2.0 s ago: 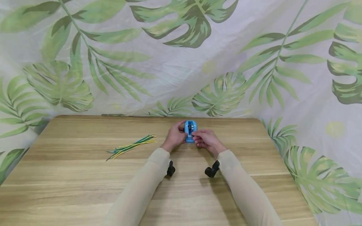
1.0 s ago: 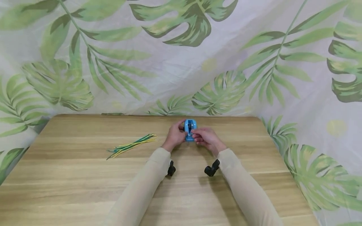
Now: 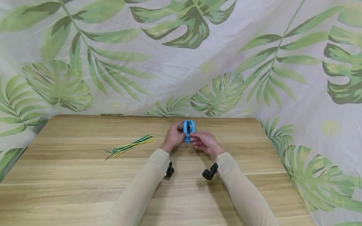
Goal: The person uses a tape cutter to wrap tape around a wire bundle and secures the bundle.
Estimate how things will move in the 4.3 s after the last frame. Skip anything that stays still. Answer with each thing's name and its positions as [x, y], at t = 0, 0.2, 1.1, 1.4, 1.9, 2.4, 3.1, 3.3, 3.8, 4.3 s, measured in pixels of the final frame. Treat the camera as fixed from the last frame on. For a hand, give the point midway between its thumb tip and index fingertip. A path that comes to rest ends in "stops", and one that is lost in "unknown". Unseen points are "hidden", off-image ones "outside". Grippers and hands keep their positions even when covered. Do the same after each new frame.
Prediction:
right hand: [184, 134] [183, 135] [183, 137] [183, 138] [183, 139] [184, 140] [184, 141] stops

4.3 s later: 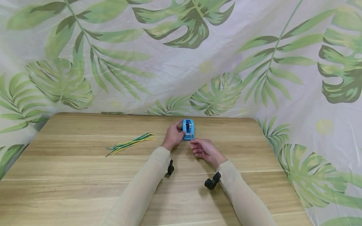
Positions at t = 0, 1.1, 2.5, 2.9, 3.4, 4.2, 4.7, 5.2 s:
right hand: [183, 142] [183, 145] [183, 147] [183, 147] [184, 148] [184, 150] stops

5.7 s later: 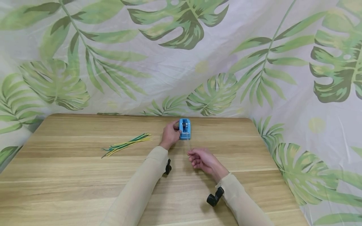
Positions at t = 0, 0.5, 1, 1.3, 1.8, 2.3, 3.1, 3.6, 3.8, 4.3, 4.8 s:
strip of clear tape: [188, 141] [188, 141] [189, 141] [188, 142] [188, 143] [188, 142] [188, 144] [188, 144] [188, 145] [189, 147] [188, 149]
left hand: [174, 125] [174, 125] [174, 125] [173, 125] [173, 125] [173, 125] [173, 125] [173, 125] [173, 125] [170, 125] [140, 126]
right hand: [182, 153] [181, 154] [182, 155] [182, 155] [181, 157] [181, 158] [181, 159] [182, 160] [182, 161] [182, 162] [181, 165]

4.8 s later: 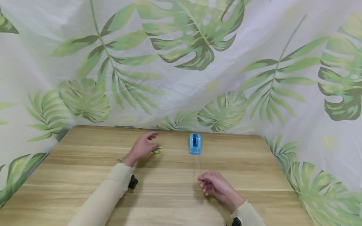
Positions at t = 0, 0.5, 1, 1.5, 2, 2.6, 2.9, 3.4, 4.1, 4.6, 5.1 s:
left hand: [153, 139] [139, 152] [137, 155] [137, 155] [138, 156] [138, 156] [140, 157] [138, 155] [140, 153] [136, 154] [137, 154]

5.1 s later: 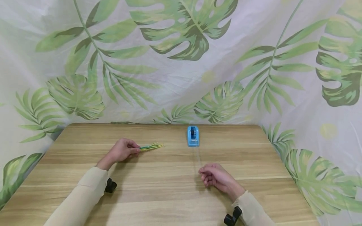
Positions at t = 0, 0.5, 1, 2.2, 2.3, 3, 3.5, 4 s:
green and yellow wire bundle: [135, 150] [145, 152] [161, 154] [188, 159] [190, 159] stops
left hand: [134, 149] [144, 151] [158, 154] [186, 160] stops
right hand: [193, 171] [194, 170] [194, 169] [192, 166] [192, 166] [191, 167] [189, 169] [188, 166]

